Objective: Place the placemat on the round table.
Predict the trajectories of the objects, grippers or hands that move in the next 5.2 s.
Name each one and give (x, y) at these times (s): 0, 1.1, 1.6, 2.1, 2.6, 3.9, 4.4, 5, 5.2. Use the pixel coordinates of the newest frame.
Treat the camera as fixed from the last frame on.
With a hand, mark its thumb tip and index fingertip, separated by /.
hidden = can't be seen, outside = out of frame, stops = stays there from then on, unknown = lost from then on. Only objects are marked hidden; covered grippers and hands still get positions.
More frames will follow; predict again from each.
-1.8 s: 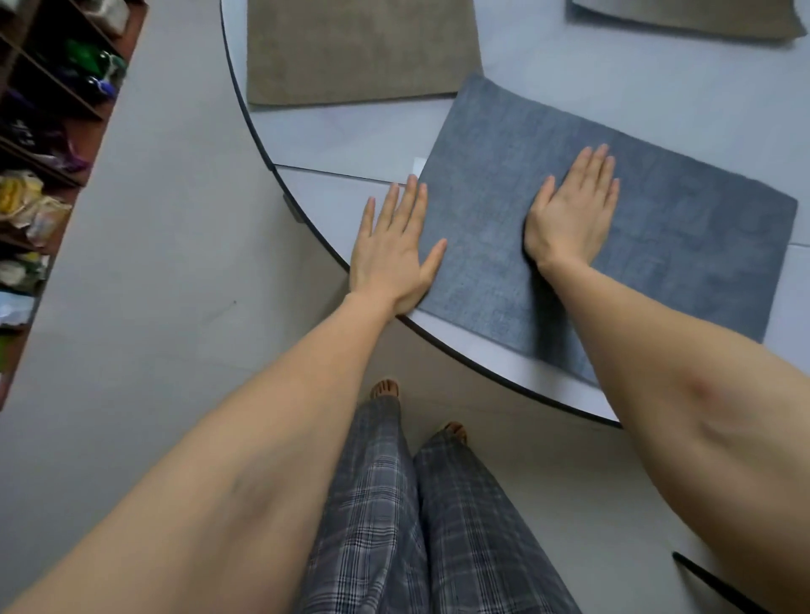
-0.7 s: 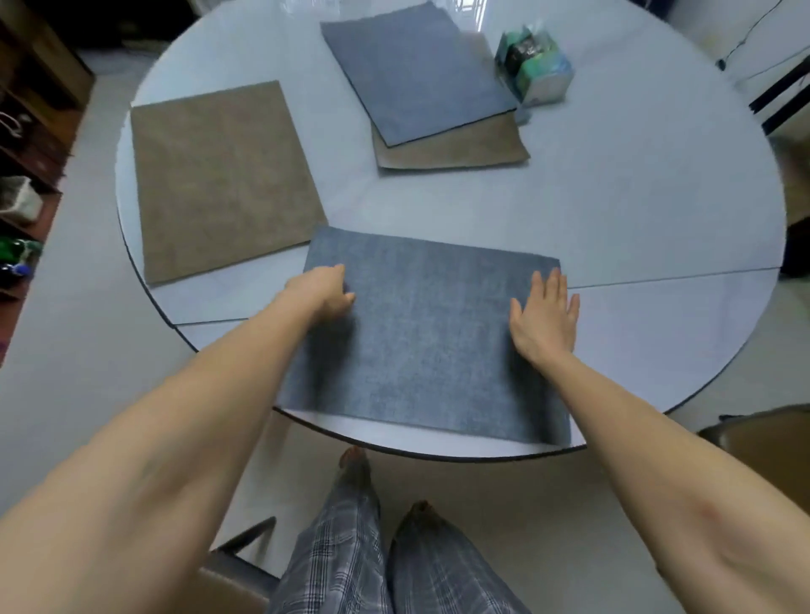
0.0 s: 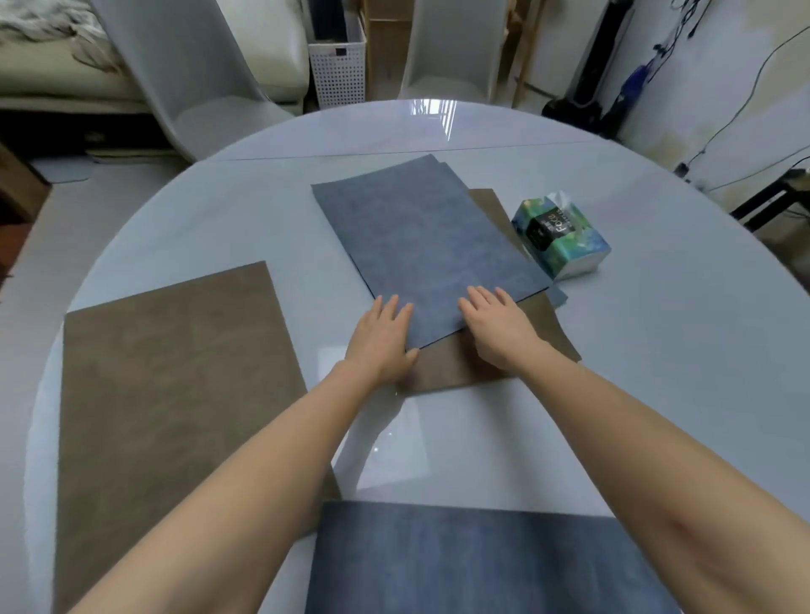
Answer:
blue-gray placemat: (428, 244) (455, 297) (801, 465) outside (773, 420) (784, 375) (742, 354) (739, 420) (731, 423)
left hand: (418, 345)/(405, 298) (514, 298)/(506, 322) outside outside outside outside outside outside outside/(789, 507)
right hand: (481, 327)/(465, 296) (575, 324)/(586, 347) outside outside outside outside outside/(808, 313) outside outside

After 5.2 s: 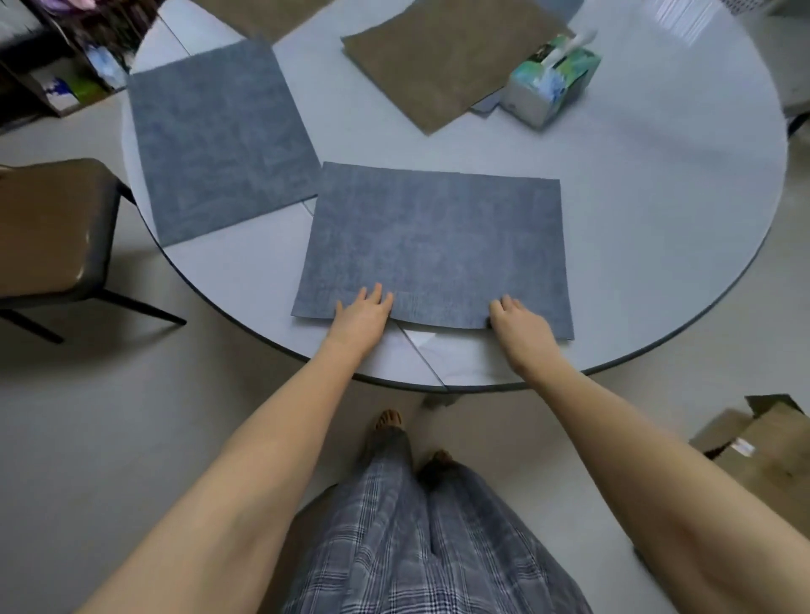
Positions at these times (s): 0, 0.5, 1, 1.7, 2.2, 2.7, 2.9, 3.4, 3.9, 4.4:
blue-gray placemat: (437, 246) (434, 254) (436, 267) (436, 273) (437, 273) (440, 271) (439, 273) (440, 277) stops
left hand: (367, 314)/(385, 290) (364, 336)/(385, 299) (364, 348)/(385, 311) (392, 348)/(388, 317) (400, 347)/(358, 310) (403, 350)/(350, 303) (403, 351)/(351, 304) (403, 354)/(352, 306) stops
right hand: (521, 332)/(503, 316) (518, 338)/(506, 330) (524, 357)/(507, 347) (520, 362)/(506, 346) (475, 357)/(503, 327) (474, 358)/(502, 323) (474, 357)/(501, 322) (477, 361)/(502, 329) stops

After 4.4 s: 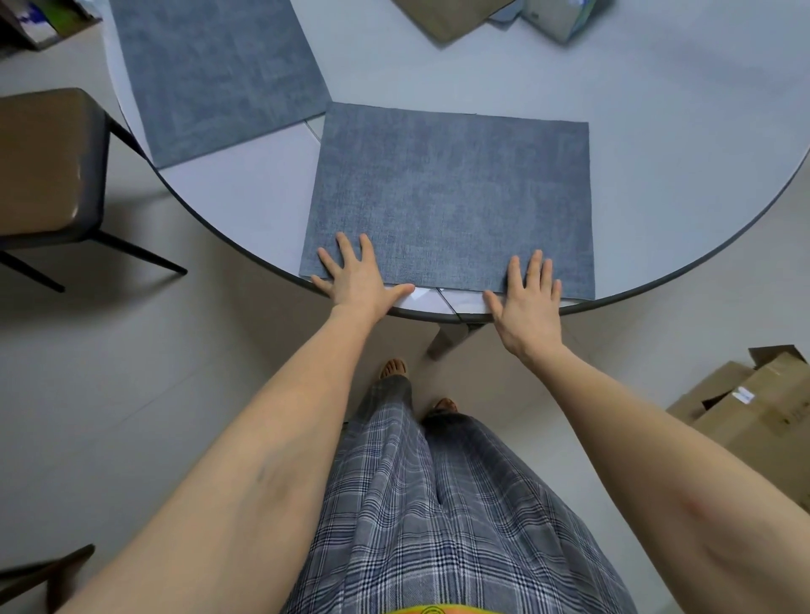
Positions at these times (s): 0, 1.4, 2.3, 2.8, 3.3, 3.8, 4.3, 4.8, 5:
left hand: (415, 284)/(361, 233) (480, 164)/(468, 126) (403, 139)/(385, 107) (414, 211)/(394, 177) (352, 234)/(327, 200) (395, 222)/(348, 194) (473, 206)/(460, 205) outside outside
right hand: (490, 289)/(518, 257) (490, 164)/(502, 132) (501, 156)/(524, 129) (437, 211)/(451, 181) (444, 225)/(451, 190) (558, 264)/(579, 234) (541, 217)/(545, 222) outside outside

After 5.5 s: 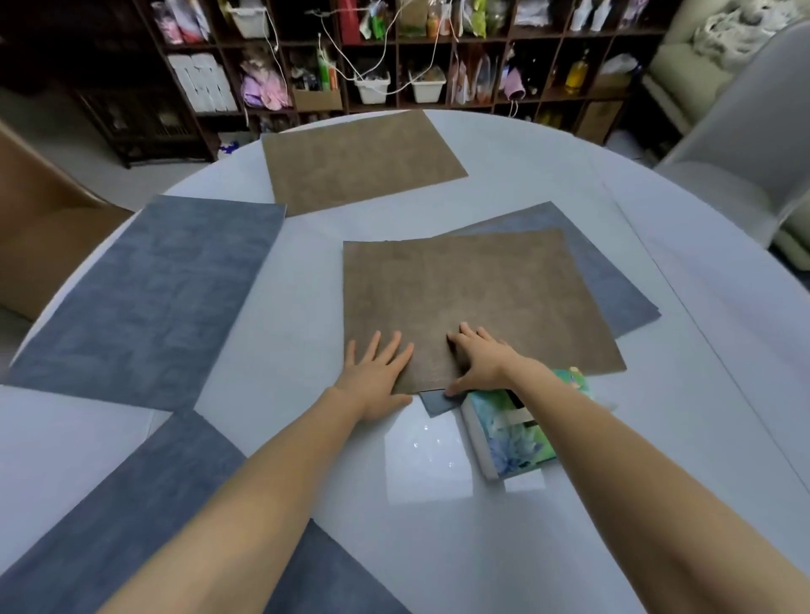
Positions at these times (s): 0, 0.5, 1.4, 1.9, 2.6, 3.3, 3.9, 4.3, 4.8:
brown placemat: (475, 306) (473, 292) (560, 389) outside (661, 587) outside outside outside outside
left hand: (410, 394)/(411, 341) (388, 324)/(393, 326) (215, 546)/(287, 509) outside outside outside outside outside outside
right hand: (444, 391)/(450, 329) (475, 342)/(455, 323) (752, 471)/(685, 404) outside outside outside outside outside outside

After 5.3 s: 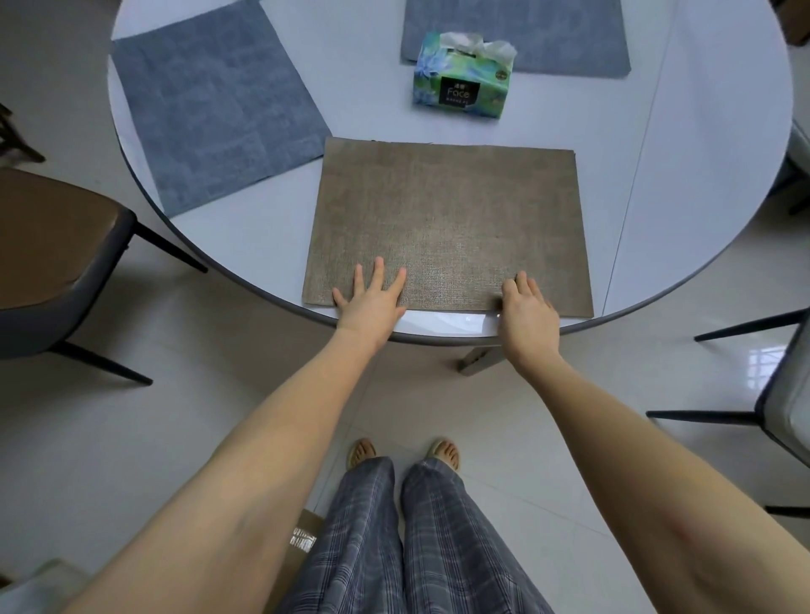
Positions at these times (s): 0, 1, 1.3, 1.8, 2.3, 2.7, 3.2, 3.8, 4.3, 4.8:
left hand: (402, 302)/(401, 266) (459, 305)/(425, 250) (458, 304)/(424, 250) (396, 269)/(381, 233) (357, 278)/(338, 240) (402, 240)/(400, 204) (356, 177)/(337, 145) (362, 165)/(337, 145) (462, 159)/(435, 131) (497, 172)/(473, 142)
right hand: (518, 310)/(512, 298) (488, 305)/(529, 267) (489, 306)/(528, 266) (421, 272)/(431, 237) (413, 270)/(421, 237) (414, 263)/(424, 241) (399, 212)/(412, 185) (413, 173)/(415, 145) (507, 176)/(517, 147) (547, 173)/(562, 146)

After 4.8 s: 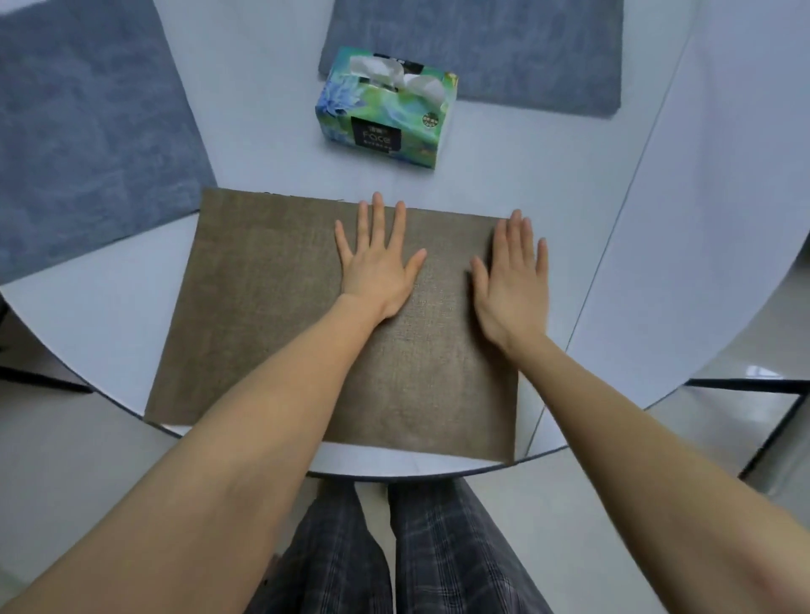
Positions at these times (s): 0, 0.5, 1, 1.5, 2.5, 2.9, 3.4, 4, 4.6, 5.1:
blue-gray placemat: (481, 44) (481, 44) (481, 44) (481, 44) (481, 44) (483, 5) outside outside (656, 137) (700, 221)
left hand: (421, 247)/(396, 201) (396, 332)/(383, 282) (289, 367)/(254, 319) (286, 375)/(256, 325) (502, 86)/(480, 74) (494, 83)/(483, 34) outside outside (702, 36)/(659, 22) (685, 183)/(662, 181)
right hand: (481, 258)/(507, 220) (447, 340)/(475, 302) (353, 388)/(371, 340) (462, 418)/(496, 380) (546, 98)/(550, 68) (542, 72)/(530, 69) outside outside outside (782, 59)/(784, 56)

